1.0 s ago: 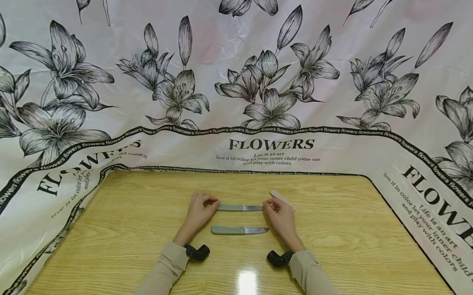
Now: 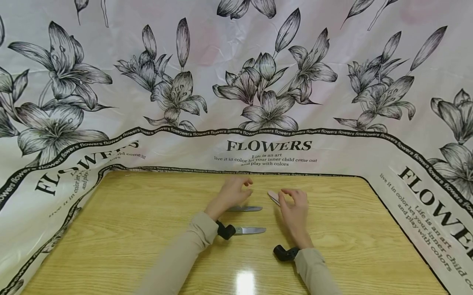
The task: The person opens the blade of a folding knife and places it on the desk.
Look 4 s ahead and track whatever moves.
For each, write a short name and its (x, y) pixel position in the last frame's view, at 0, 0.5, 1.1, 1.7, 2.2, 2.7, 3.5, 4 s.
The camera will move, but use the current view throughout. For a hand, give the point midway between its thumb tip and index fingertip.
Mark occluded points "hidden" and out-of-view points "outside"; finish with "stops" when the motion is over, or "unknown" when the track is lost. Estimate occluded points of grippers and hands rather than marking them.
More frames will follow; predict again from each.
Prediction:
pink folding knife: (278, 199) (278, 199) (282, 202) (282, 202) (281, 197) (266, 200) (243, 237) (237, 245)
left hand: (256, 186) (277, 189) (280, 196) (278, 197) (277, 193) (267, 196) (241, 231) (234, 238)
right hand: (284, 191) (290, 194) (285, 201) (284, 201) (284, 196) (275, 201) (251, 239) (243, 247)

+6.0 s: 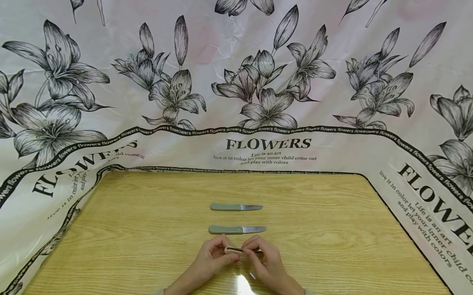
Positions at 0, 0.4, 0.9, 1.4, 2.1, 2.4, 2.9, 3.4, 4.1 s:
right hand: (249, 249) (250, 245) (248, 246) (250, 245) (254, 241) (253, 241) (253, 241) (263, 235) (264, 234)

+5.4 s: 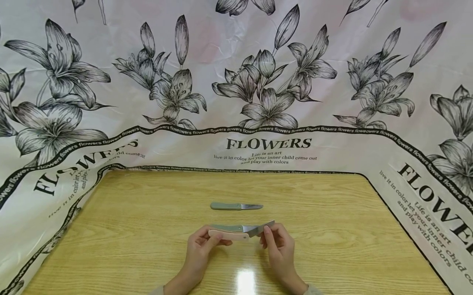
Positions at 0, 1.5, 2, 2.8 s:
pink folding knife: (242, 236) (239, 206) (238, 191) (237, 194)
left hand: (227, 233) (224, 205) (220, 187) (220, 190)
right hand: (268, 230) (267, 206) (263, 192) (261, 197)

